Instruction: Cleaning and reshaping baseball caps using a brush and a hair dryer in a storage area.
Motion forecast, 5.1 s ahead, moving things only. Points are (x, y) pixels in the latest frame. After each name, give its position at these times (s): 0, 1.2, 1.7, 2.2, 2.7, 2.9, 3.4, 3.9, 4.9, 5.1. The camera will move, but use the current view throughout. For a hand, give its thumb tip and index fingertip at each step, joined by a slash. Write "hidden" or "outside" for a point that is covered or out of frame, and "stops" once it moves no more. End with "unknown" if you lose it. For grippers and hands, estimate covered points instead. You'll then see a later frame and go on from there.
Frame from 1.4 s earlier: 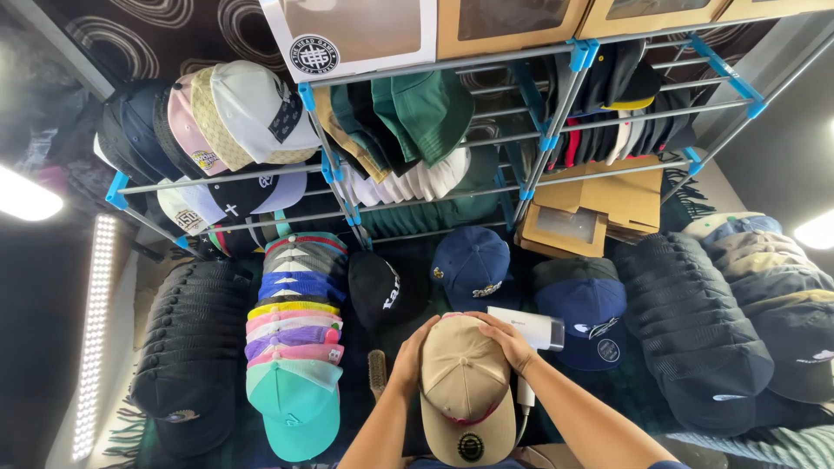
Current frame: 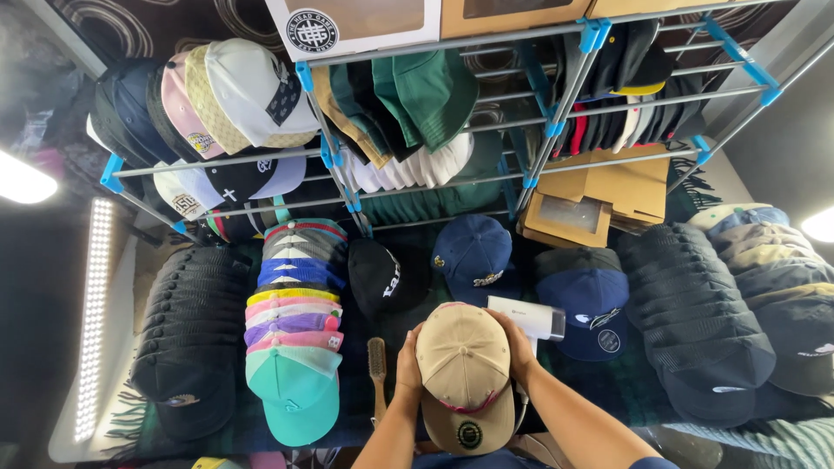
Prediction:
left hand: (409, 331)/(429, 322) (405, 329)/(430, 326) (403, 331)/(427, 326) (407, 336)/(424, 330) (420, 381)/(427, 399) (420, 383)/(436, 393) (427, 399)/(443, 408) (428, 405)/(452, 408) (420, 386)/(444, 391) (417, 382)/(438, 390)
right hand: (498, 315)/(481, 310) (496, 313)/(483, 313) (487, 314)/(483, 312) (497, 319)/(496, 320) (510, 367)/(498, 377) (511, 368)/(495, 378) (510, 391)/(491, 395) (512, 391)/(482, 402) (509, 376)/(491, 379) (512, 368)/(498, 370)

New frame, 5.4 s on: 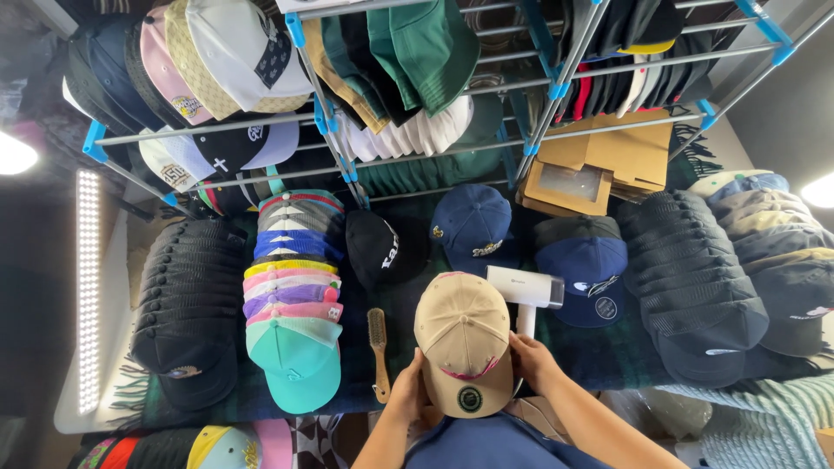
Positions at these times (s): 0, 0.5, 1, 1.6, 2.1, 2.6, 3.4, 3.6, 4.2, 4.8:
left hand: (419, 346)/(438, 354) (413, 295)/(428, 286) (427, 286)/(427, 276) (442, 286)/(441, 277) (442, 308)/(428, 289) (411, 306)/(424, 294) (422, 287)/(434, 279) (427, 283)/(435, 275) (464, 288)/(448, 272) (429, 278)/(440, 271)
right hand: (508, 332)/(504, 341) (488, 281)/(475, 275) (485, 279)/(477, 270) (472, 285)/(471, 273) (471, 303)/(479, 277) (501, 290)/(487, 281) (490, 279)/(470, 274) (486, 275)/(467, 273) (463, 292)/(460, 270) (480, 274)/(465, 270)

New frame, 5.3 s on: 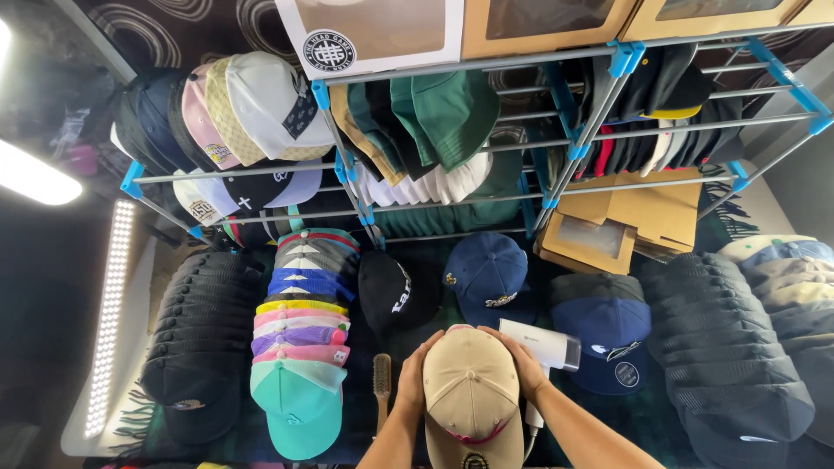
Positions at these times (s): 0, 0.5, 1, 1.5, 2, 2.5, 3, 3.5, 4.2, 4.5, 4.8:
left hand: (424, 344)/(443, 332) (420, 396)/(427, 396) (425, 404)/(444, 412) (423, 418)/(449, 428) (427, 418)/(449, 429) (428, 408)/(427, 399) (432, 419)/(426, 397) (432, 419)/(425, 400) (430, 415)/(431, 427) stops
right hand: (500, 333)/(480, 329) (523, 398)/(512, 403) (519, 396)/(506, 404) (516, 403)/(497, 420) (520, 403)/(497, 419) (516, 419)/(517, 400) (520, 423)/(520, 398) (518, 425)/(515, 402) (515, 416)/(509, 418) (515, 416)/(509, 422) (516, 415)/(516, 421)

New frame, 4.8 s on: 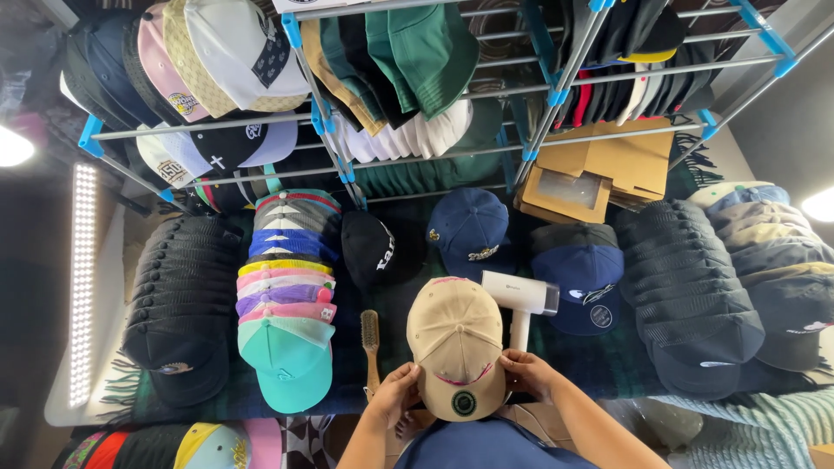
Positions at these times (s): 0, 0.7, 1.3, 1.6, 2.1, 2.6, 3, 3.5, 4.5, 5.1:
left hand: (421, 366)/(418, 374) (421, 366)/(417, 375) (424, 313)/(422, 290) (417, 309)/(423, 288) stops
right hand: (499, 358)/(499, 364) (499, 358)/(499, 366) (480, 306)/(475, 283) stops

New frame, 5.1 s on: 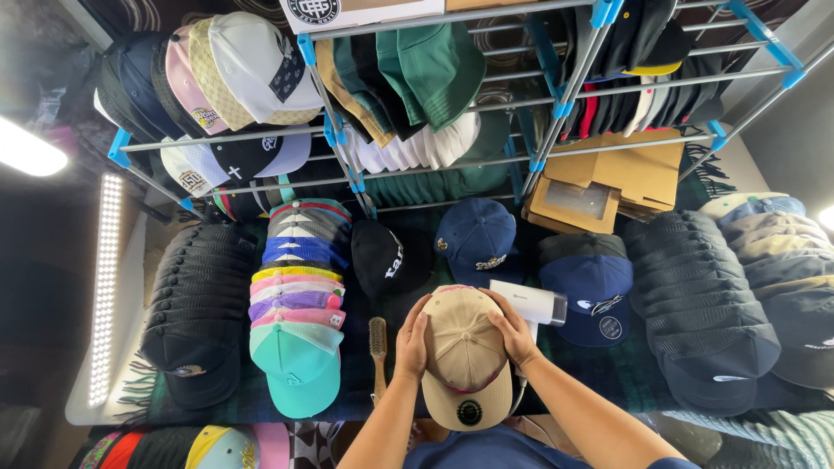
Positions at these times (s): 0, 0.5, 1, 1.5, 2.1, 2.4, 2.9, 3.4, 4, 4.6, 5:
beige baseball cap with pink lettering: (464, 354) (464, 354) (463, 354) (464, 354) (462, 354) (461, 353) (485, 261) (472, 240) (464, 237) (488, 263) (489, 339)
right hand: (490, 311)/(480, 289) (489, 311)/(479, 289) (489, 312)/(479, 289) (489, 312)/(479, 289) (510, 381)/(503, 372) (503, 377)/(498, 365) (537, 302)/(526, 285) (551, 260)/(522, 247) (547, 251)/(515, 255) (550, 253)/(544, 252) (514, 369)/(506, 363)

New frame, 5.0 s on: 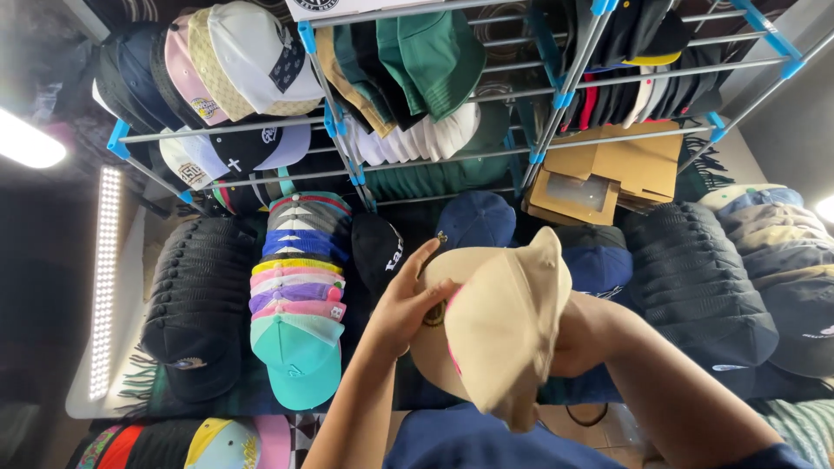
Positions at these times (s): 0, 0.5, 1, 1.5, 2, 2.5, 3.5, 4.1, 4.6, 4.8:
beige baseball cap with pink lettering: (493, 320) (496, 317) (502, 316) (511, 340) (483, 299) (447, 256) (452, 300) (414, 300) (397, 318) (412, 300)
left hand: (448, 278)/(431, 239) (458, 286)/(451, 248) (435, 281)/(422, 236) (452, 294)/(440, 251) (390, 281)/(391, 249) (400, 314)/(394, 299) (382, 271)/(416, 286) (341, 277)/(369, 271) (348, 291)/(373, 282) (345, 281)/(371, 277)
right hand: (518, 348)/(510, 342) (517, 351)/(513, 325) (525, 364)/(518, 326) (532, 373)/(539, 354) (602, 311)/(558, 279) (493, 288)/(479, 271) (567, 270)/(491, 248) (540, 246)/(536, 217) (423, 269)/(432, 273) (538, 253)/(526, 248)

